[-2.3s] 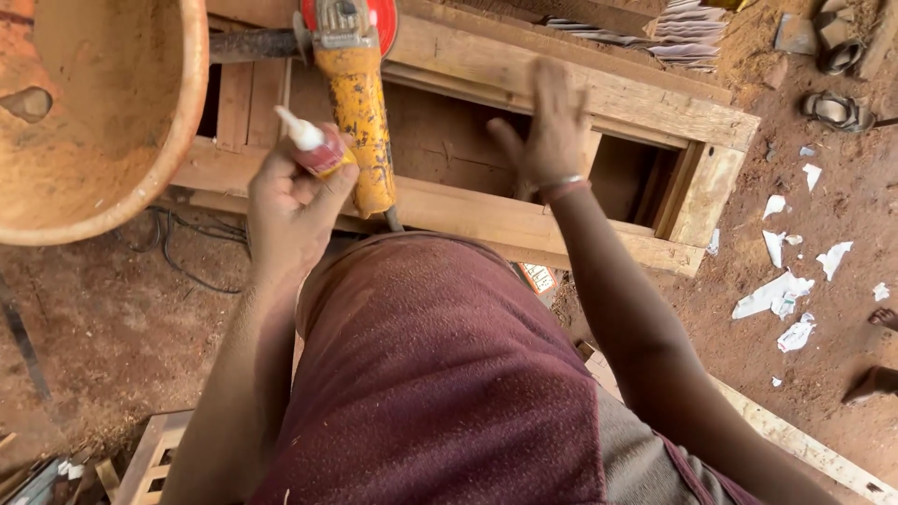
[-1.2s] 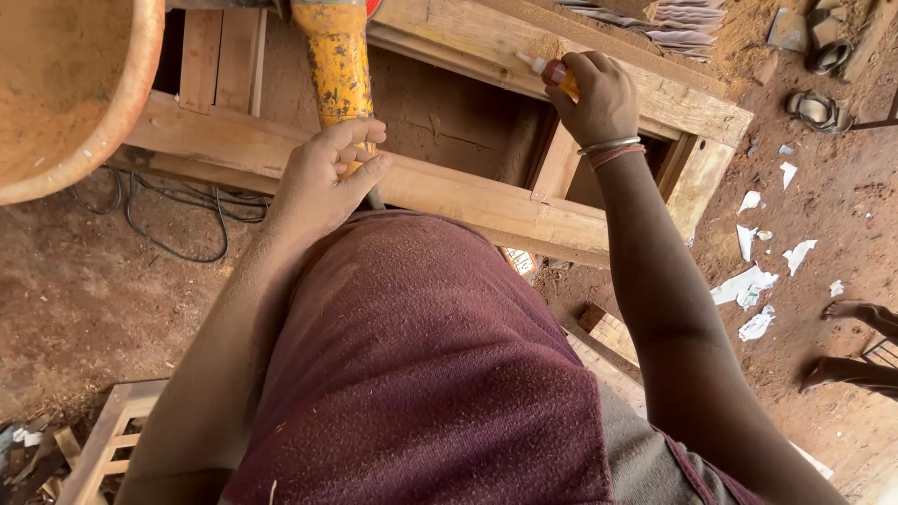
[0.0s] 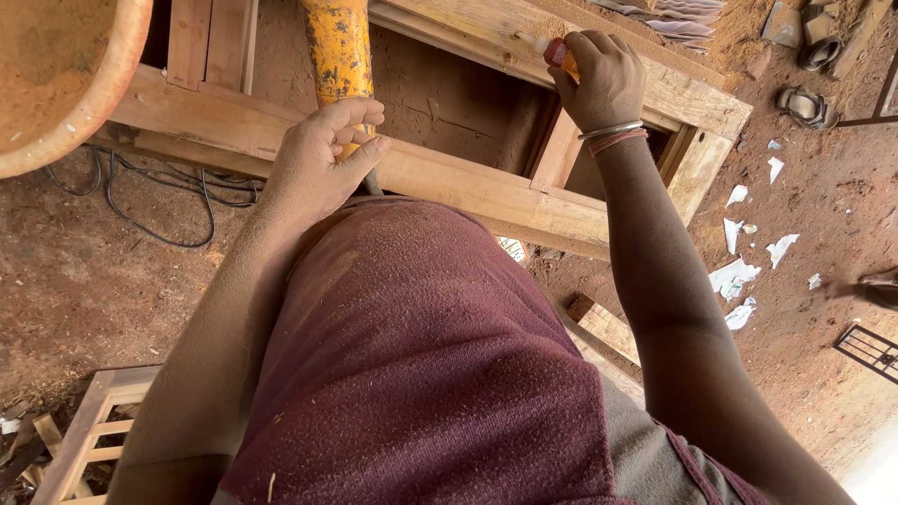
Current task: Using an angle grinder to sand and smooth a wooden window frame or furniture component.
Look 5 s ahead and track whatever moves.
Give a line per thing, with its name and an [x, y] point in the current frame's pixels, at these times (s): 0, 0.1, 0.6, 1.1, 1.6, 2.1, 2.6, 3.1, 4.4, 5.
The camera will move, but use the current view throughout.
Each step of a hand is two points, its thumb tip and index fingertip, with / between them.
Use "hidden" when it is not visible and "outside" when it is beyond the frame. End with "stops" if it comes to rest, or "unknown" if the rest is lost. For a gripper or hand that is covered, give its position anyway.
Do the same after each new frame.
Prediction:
small red and yellow glue bottle with white nozzle: [557, 53] [563, 53] [396, 93] [355, 93] [361, 89] [359, 91] [317, 93] [343, 93] [286, 126] [90, 117]
left hand: [385, 144]/[378, 112] [386, 144]/[379, 112] [419, 136]/[414, 103] [381, 126]/[368, 90] [388, 128]/[378, 87] [388, 125]/[377, 86] [354, 119]/[336, 83] [374, 121]/[358, 86] [337, 159]/[318, 120] [171, 136]/[133, 89]
right hand: [553, 69]/[569, 41] [551, 69]/[567, 44] [471, 98]/[502, 43] [489, 97]/[560, 35] [479, 91]/[541, 31] [456, 104]/[526, 48] [499, 109]/[558, 51] [430, 101]/[477, 23] [363, 63]/outside [213, 92]/[189, 34]

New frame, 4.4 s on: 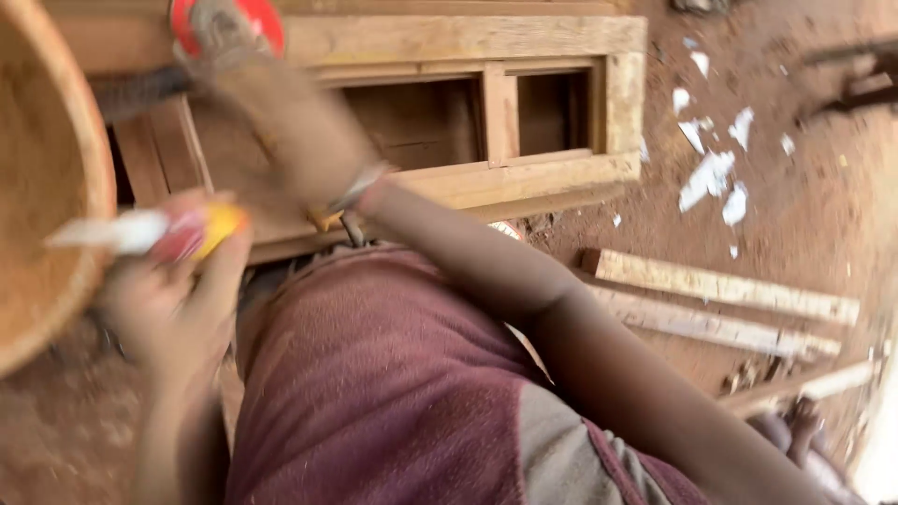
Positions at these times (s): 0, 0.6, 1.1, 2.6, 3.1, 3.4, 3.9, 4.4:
small red and yellow glue bottle with white nozzle: [174, 231] outside outside [646, 98] [651, 93] [651, 92] [647, 85] [642, 86]
left hand: [237, 238]/[203, 213] [74, 286]/[22, 262] [79, 258]/[21, 211] [654, 119]/[647, 92] [663, 111]/[652, 87] [662, 108]/[651, 85] [658, 106]/[648, 82] [652, 105]/[645, 83]
right hand: [235, 144]/[231, 52] [131, 227]/[86, 187] [120, 223]/[125, 216] unknown

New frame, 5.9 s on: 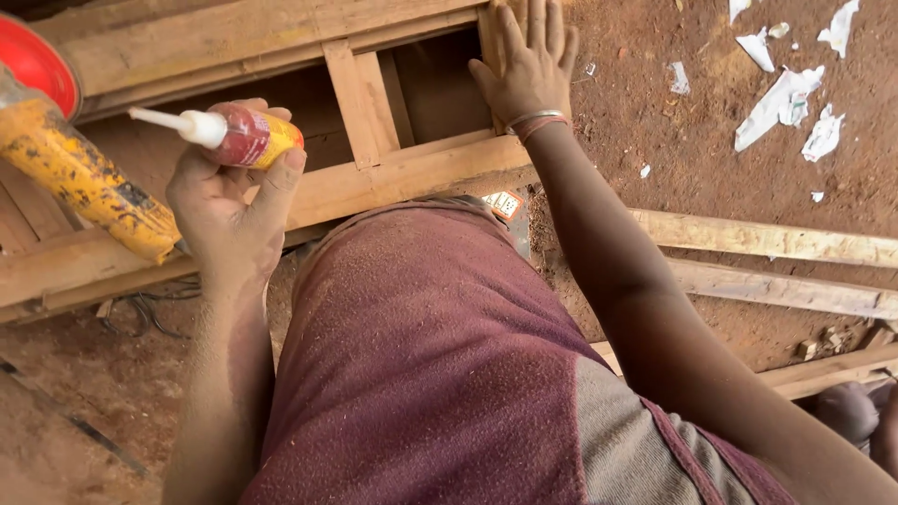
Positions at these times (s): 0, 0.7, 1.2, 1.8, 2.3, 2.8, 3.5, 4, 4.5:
small red and yellow glue bottle with white nozzle: [241, 136] [241, 133] [243, 134] [256, 132] [251, 138] [250, 133] stops
right hand: [477, 62]/outside [464, 61]/[503, 3] [462, 78]/[514, 14] [460, 53]/outside [468, 72]/outside [466, 43]/outside [477, 53]/outside [461, 69]/outside [457, 73]/[498, 3]

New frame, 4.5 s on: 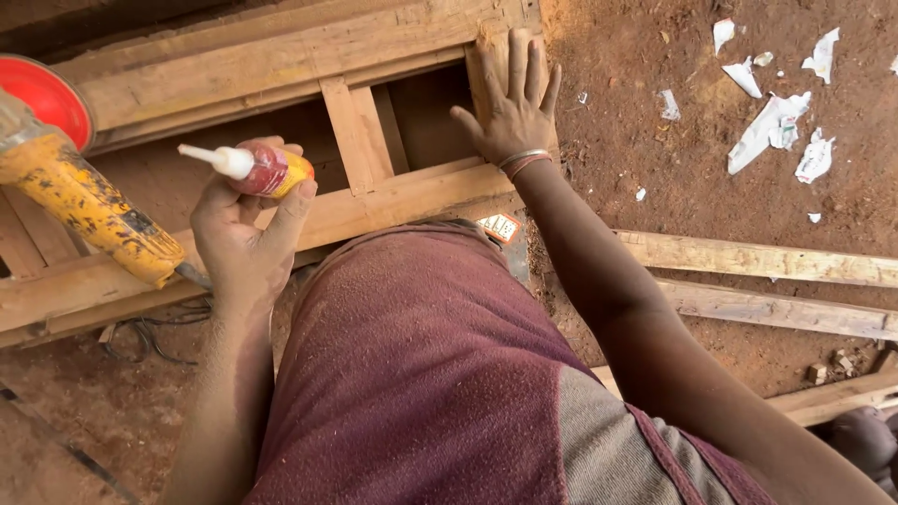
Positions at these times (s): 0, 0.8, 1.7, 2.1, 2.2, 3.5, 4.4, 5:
small red and yellow glue bottle with white nozzle: [264, 170] [256, 174] [261, 167] [266, 170] [261, 165] [278, 170] [456, 100] [538, 41]
left hand: [309, 188]/[278, 153] [300, 186]/[266, 153] [303, 179]/[271, 145] [310, 179]/[280, 148] [307, 180]/[275, 148] [323, 182]/[293, 152] [413, 173]/[402, 140] [355, 220]/[298, 149]
right hand: [454, 110]/[489, 46] [459, 88]/[479, 24] [445, 94]/[483, 30] [447, 78]/[478, 30] [455, 95]/[481, 33] [451, 83]/[496, 14] [455, 125]/[453, 95] [536, 56]/[545, 33]

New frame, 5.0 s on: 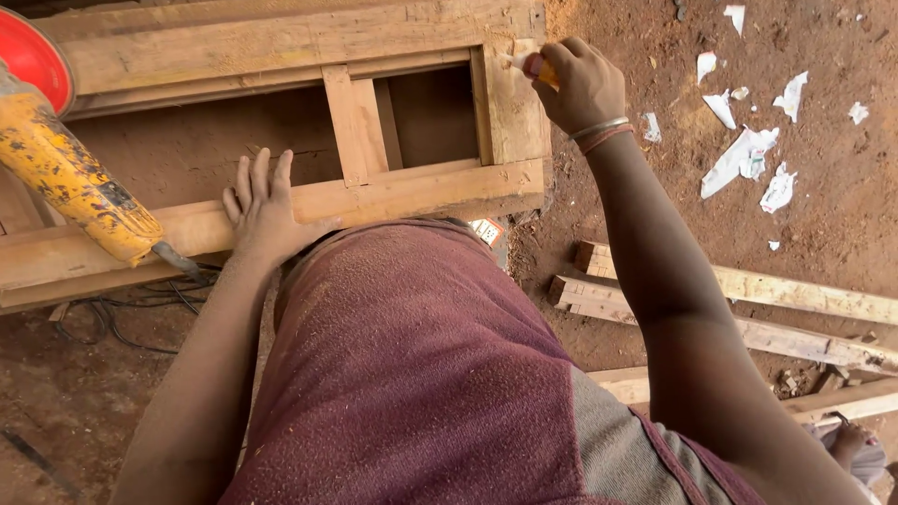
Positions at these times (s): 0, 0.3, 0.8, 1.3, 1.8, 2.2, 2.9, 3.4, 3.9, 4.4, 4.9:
small red and yellow glue bottle with white nozzle: [537, 67] [540, 68] [542, 62] [544, 67] [551, 70] [411, 107] [388, 126] [423, 74] [409, 75] [409, 81] [174, 169]
left hand: [342, 232]/[287, 155] [344, 229]/[289, 156] [345, 228]/[293, 158] [347, 228]/[297, 162] [345, 208]/[308, 153] [426, 136]/[427, 105] [408, 140]/[400, 113] [437, 87]/[433, 64] [428, 91]/[423, 66] [425, 99]/[419, 70] [197, 174]/[174, 146]
right hand: [535, 81]/[545, 60] [536, 81]/[547, 61] [538, 75]/[551, 56] [539, 77]/[552, 59] [537, 78]/[547, 68] [432, 123]/[444, 83] [461, 118]/[525, 76] [439, 110]/[506, 65] [461, 92]/[528, 41] [514, 97]/[527, 100] [290, 136]/[284, 116]

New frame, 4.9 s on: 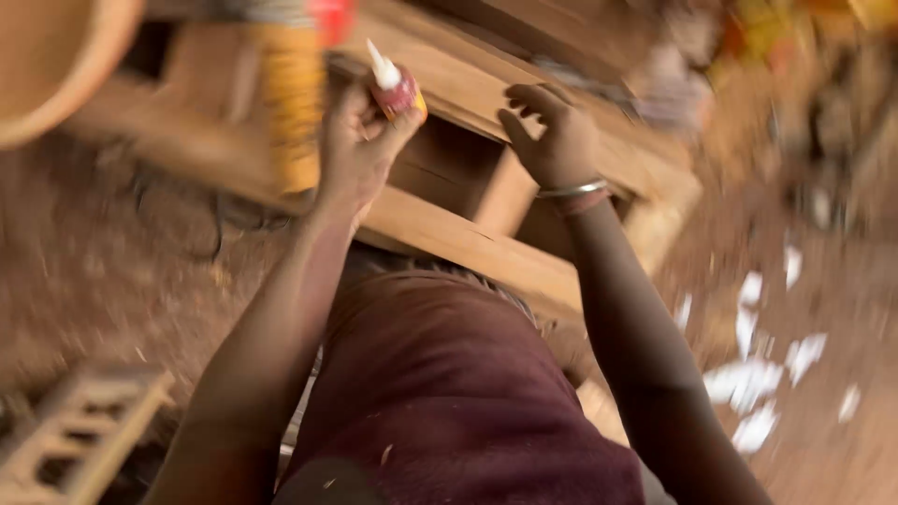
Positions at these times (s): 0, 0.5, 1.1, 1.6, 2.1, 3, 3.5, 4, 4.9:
small red and yellow glue bottle with white nozzle: [396, 94] outside outside [535, 52] [572, 80] [569, 71] [568, 60] [588, 41] [588, 48]
left hand: [417, 109]/[406, 73] [2, 157]/outside [104, 28]/outside [570, 69]/[558, 57] [580, 103]/[584, 63] [576, 101]/[580, 70] [586, 82]/[588, 59] [588, 64]/[594, 26] [638, 158]/[621, 87]
right hand: [501, 113]/[506, 92] [104, 16]/[109, 2] [287, 20]/[283, 15] unknown

